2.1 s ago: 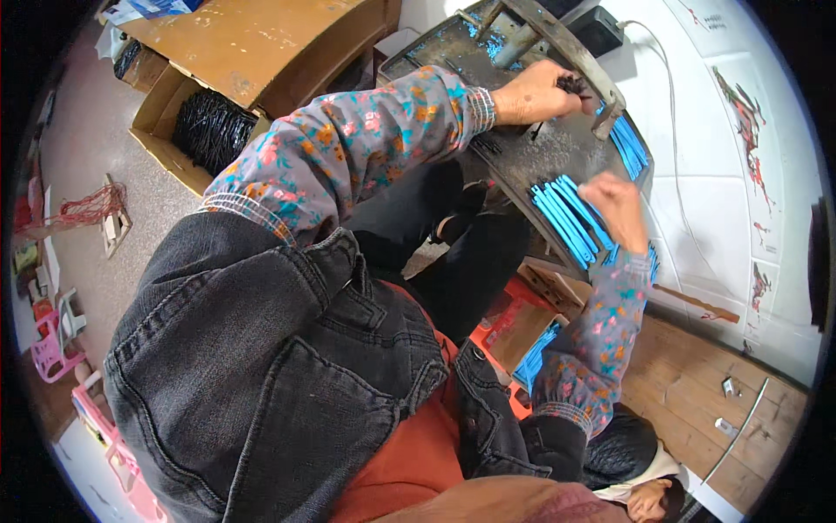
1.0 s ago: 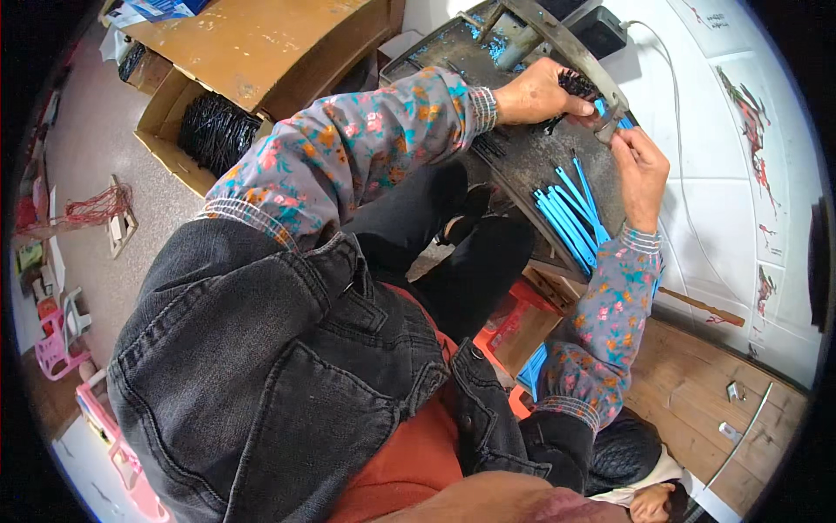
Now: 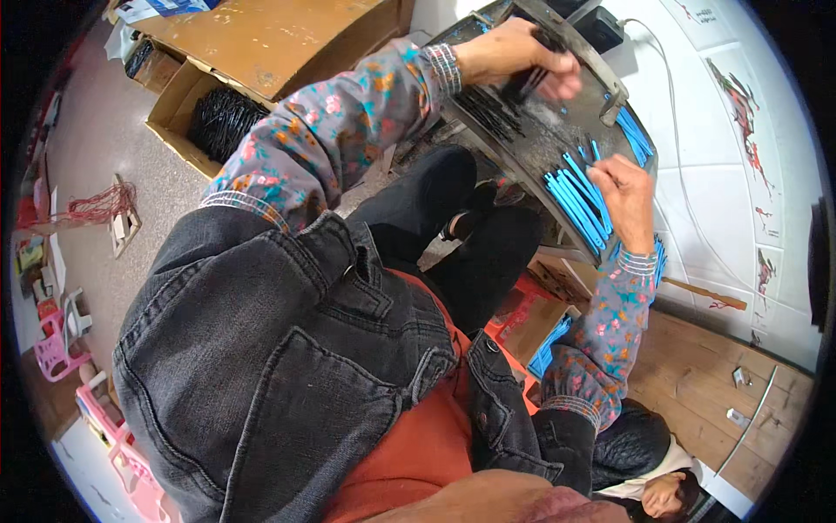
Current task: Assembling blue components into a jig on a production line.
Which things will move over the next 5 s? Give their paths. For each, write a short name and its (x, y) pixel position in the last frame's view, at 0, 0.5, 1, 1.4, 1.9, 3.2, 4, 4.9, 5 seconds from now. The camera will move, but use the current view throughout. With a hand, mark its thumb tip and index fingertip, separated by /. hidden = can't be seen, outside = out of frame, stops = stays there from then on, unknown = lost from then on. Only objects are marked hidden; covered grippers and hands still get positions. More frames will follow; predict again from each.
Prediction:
bundle of thin black strips: (536, 63) (559, 68) (571, 79) (577, 83) (579, 83) (579, 81) (574, 87) (574, 78) (579, 81)
blue plastic piece: hidden hidden hidden hidden hidden (609, 127) (610, 180) stops
left hand: (571, 66)/(575, 76) (585, 85)/(593, 86) (591, 97)/(596, 100) (594, 101)/(597, 104) (593, 101)/(595, 100) (593, 99)/(599, 104) (592, 107)/(595, 108) (590, 98)/(595, 99) (591, 99)/(596, 100)
right hand: (595, 165)/(599, 164) (595, 188)/(596, 177) (620, 140)/(622, 128) (618, 144)/(620, 142) (616, 123)/(613, 126) (611, 128)/(604, 129) (626, 140)/(626, 132) (614, 126)/(610, 130) (618, 126)/(615, 130)

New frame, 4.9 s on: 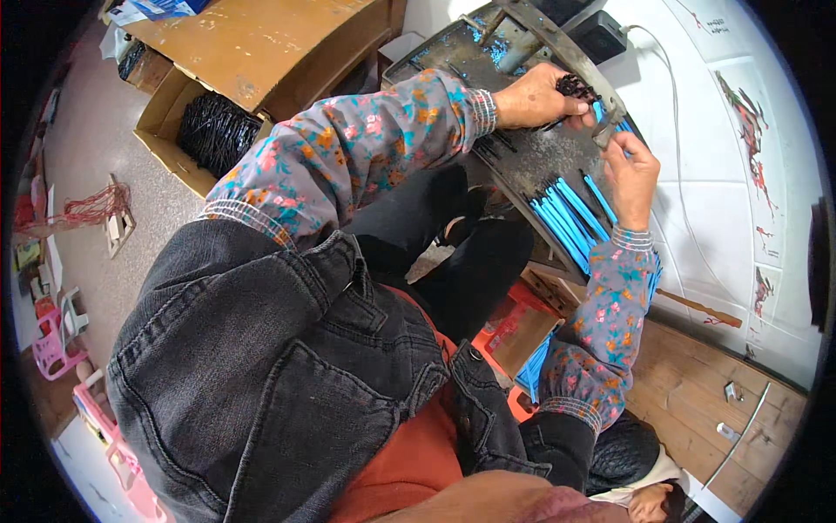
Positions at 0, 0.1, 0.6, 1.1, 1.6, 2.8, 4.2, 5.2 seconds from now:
blue plastic piece: (601, 120) (609, 121) (592, 178) (598, 207) (598, 207) hidden hidden hidden
blue plastic piece: hidden hidden hidden (618, 135) (607, 121) hidden hidden hidden
right hand: (612, 142)/(607, 145) (616, 142)/(613, 146) (611, 175)/(612, 172) (616, 147)/(620, 139) (615, 139)/(612, 142) (616, 151)/(619, 143) (616, 137)/(610, 137) (609, 145)/(602, 143)

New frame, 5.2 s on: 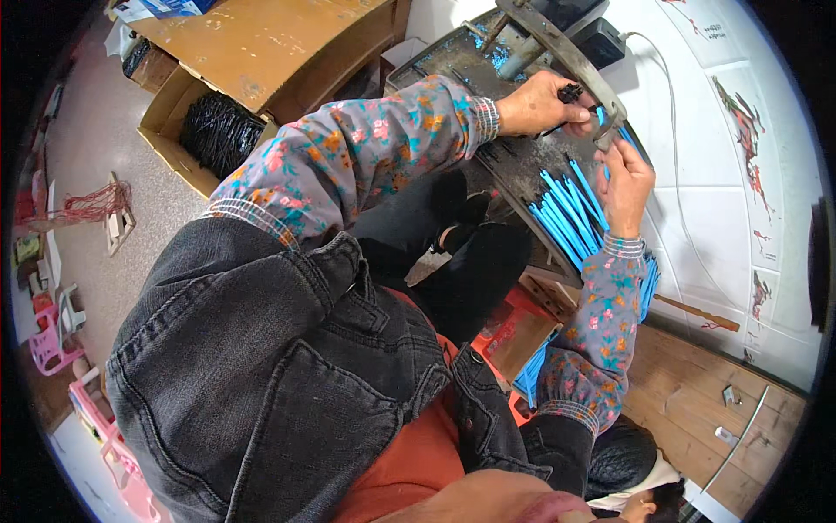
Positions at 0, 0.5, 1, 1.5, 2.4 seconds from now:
blue plastic piece: hidden hidden (614, 141) (603, 126) hidden
right hand: (607, 151)/(601, 149) (611, 156)/(616, 145) (617, 146)/(620, 138) (607, 142)/(598, 142) (617, 152)/(618, 144)

